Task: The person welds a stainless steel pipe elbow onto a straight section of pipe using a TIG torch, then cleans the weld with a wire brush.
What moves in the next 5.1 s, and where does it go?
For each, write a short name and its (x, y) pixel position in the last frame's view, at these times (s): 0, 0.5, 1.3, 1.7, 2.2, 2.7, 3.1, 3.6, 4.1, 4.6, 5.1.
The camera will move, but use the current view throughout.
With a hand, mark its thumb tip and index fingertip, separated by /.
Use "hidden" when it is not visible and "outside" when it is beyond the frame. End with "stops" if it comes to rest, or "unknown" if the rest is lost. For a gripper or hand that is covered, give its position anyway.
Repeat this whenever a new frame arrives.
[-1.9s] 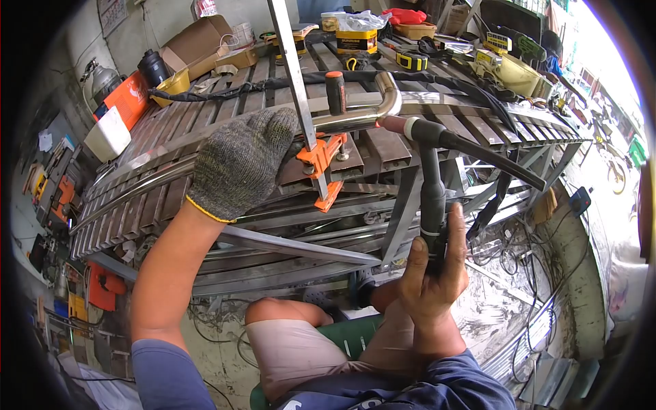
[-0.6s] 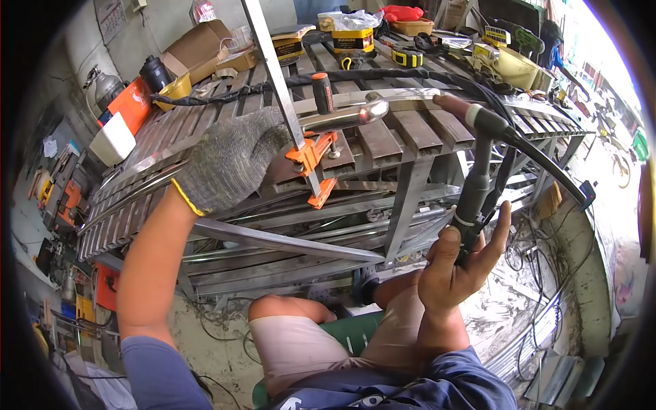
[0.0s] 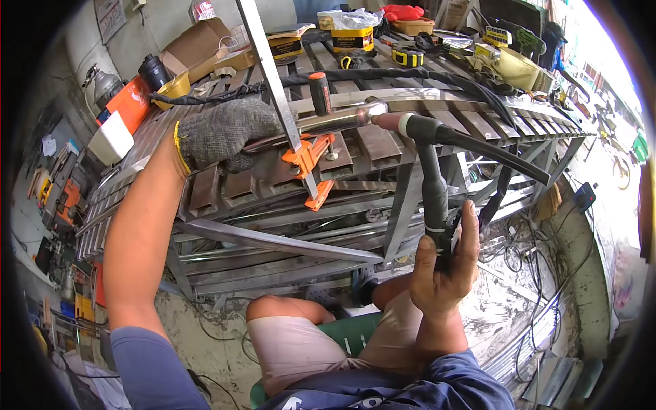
black TIG welding torch: (433, 180) (421, 181) stops
left hand: (270, 148)/(278, 149) (261, 151)/(279, 137) (265, 154)/(286, 136) (267, 155)/(283, 137) (264, 156)/(284, 136) (270, 152)/(289, 133) (273, 149)/(292, 131) (274, 144)/(287, 127) (275, 153)/(282, 137) (274, 156)/(284, 138) (277, 156)/(280, 144)
right hand: (429, 237)/(476, 206) (414, 238)/(457, 207) (413, 236)/(456, 204) (412, 235)/(454, 205) (413, 237)/(454, 205) (414, 236)/(453, 205) (413, 236)/(452, 204) (412, 237)/(453, 204) (411, 234)/(448, 202) stops

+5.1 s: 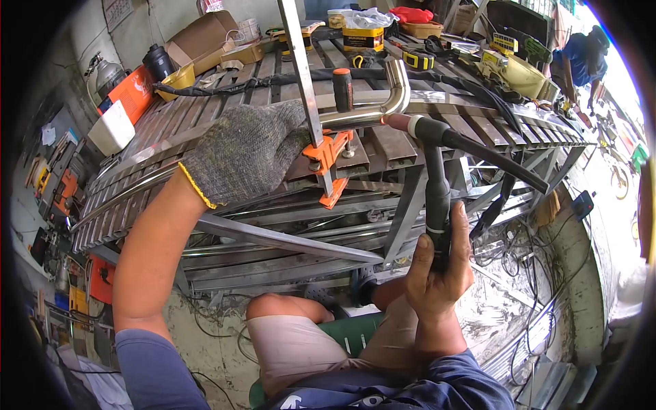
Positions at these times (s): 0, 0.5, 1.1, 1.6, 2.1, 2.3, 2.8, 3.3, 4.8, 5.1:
black TIG welding torch: (438, 182) (438, 183) (438, 183) (456, 185) (448, 184) (440, 183) (434, 183) stops
left hand: (295, 151)/(298, 139) (302, 150)/(304, 130) (301, 149)/(306, 132) (271, 139)/(301, 123) (294, 138)/(303, 115) (278, 144)/(302, 125) (272, 143)/(306, 126) (264, 140)/(295, 128) (269, 148)/(289, 131) (270, 144)/(292, 129)
right hand: (426, 237)/(465, 205) (427, 236)/(465, 204) (429, 238)/(477, 209) (441, 240)/(494, 217) (433, 237)/(481, 212) (431, 236)/(476, 210) (427, 238)/(468, 209) stops

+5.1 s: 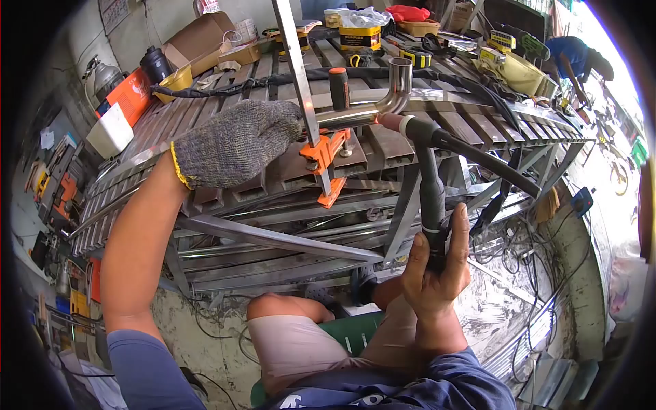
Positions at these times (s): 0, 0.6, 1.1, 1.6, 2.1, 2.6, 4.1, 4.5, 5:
left hand: (268, 144)/(290, 129) (273, 147)/(291, 127) (279, 143)/(293, 127) (279, 151)/(286, 134) (282, 145)/(292, 131) (289, 141)/(307, 113) (295, 149)/(300, 125) (290, 149)/(293, 131) (304, 158)/(304, 119)

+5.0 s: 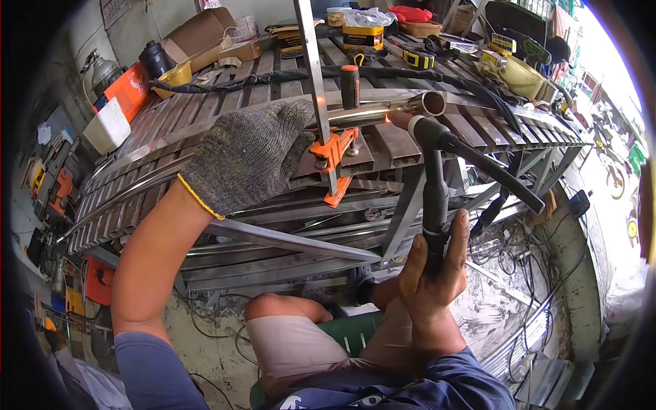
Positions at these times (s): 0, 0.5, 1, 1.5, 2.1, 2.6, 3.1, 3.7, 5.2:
black TIG welding torch: (436, 186) (445, 190) (543, 192) (544, 192) (541, 188) (531, 186) (501, 189) (514, 198) (479, 197)
stainless steel pipe with elbow: (347, 116) (347, 117) (331, 117) (320, 118) (316, 115) (321, 117) (328, 110) (327, 108) (320, 109)
left hand: (311, 156)/(312, 117) (307, 154)/(313, 112) (279, 140)/(300, 127) (281, 131)/(290, 122) (291, 135)/(296, 122) (292, 144)/(292, 115) (301, 139)/(288, 108) (305, 143)/(288, 107) (293, 176)/(268, 135)
right hand: (423, 240)/(462, 213) (429, 246)/(497, 227) (503, 230)/(546, 221) (511, 223)/(546, 216) (513, 223)/(548, 214) (501, 222)/(541, 210) (471, 230)/(535, 216) (478, 239)/(543, 224) (438, 252)/(483, 224)

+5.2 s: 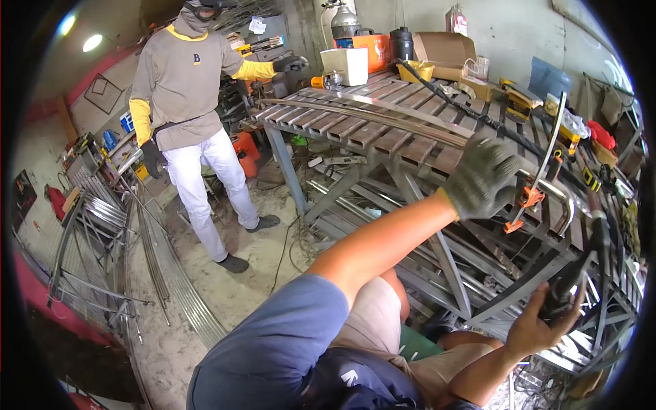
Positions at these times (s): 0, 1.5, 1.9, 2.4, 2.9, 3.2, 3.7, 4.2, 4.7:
black TIG welding torch: (582, 264) (474, 333) (526, 321) (627, 286) (600, 272) (591, 253) (566, 271) stops
stainless steel pipe with elbow: (525, 172) (514, 164) (514, 164) (534, 184) (533, 184) (535, 186) (544, 192) (549, 195) (550, 196)
left hand: (509, 195)/(518, 165) (360, 318)/(357, 313) (428, 235)/(429, 228) (516, 188)/(520, 166) (508, 170)/(525, 175) (508, 170)/(520, 174) (507, 173)/(524, 172) (513, 178)/(526, 174) (515, 179)/(526, 174)
right hand: (548, 287)/(577, 282) (470, 343)/(482, 329) (520, 331)/(543, 335) (604, 286)/(622, 304) (563, 287)/(597, 307) (557, 284)/(595, 294) (539, 292)/(567, 295) (537, 293)/(564, 291) (539, 292)/(565, 288)

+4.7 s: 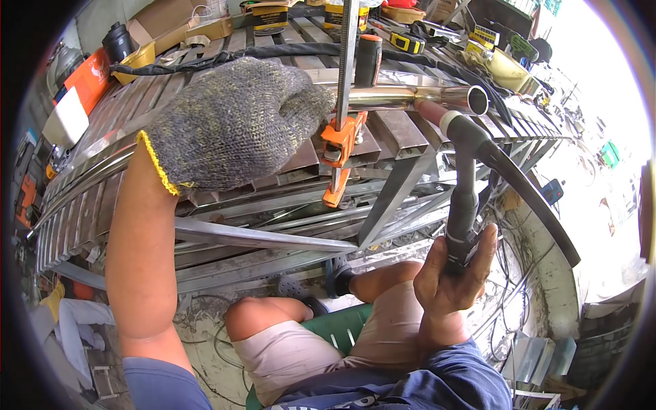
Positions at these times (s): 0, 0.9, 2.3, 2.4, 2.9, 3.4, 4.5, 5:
black TIG welding torch: (464, 195) (464, 194) (463, 194) (463, 194) (464, 193) (465, 193) (577, 202) (538, 171)
stainless steel pipe with elbow: (368, 96) (370, 98) (374, 97) (374, 98) (375, 98) (376, 98) (327, 99) (296, 103)
left hand: (295, 123)/(311, 100) (302, 117)/(301, 98) (311, 119)/(297, 90) (304, 121)/(299, 92) (296, 121)/(301, 93) (303, 126)/(294, 94) (291, 112)/(297, 102) (295, 115)/(275, 121)
right hand: (441, 240)/(489, 229) (438, 245)/(489, 228) (435, 247)/(484, 226) (435, 245)/(485, 226) (436, 246)/(487, 227) (436, 246)/(490, 227) (548, 219)/(575, 224) (513, 207)/(550, 199)

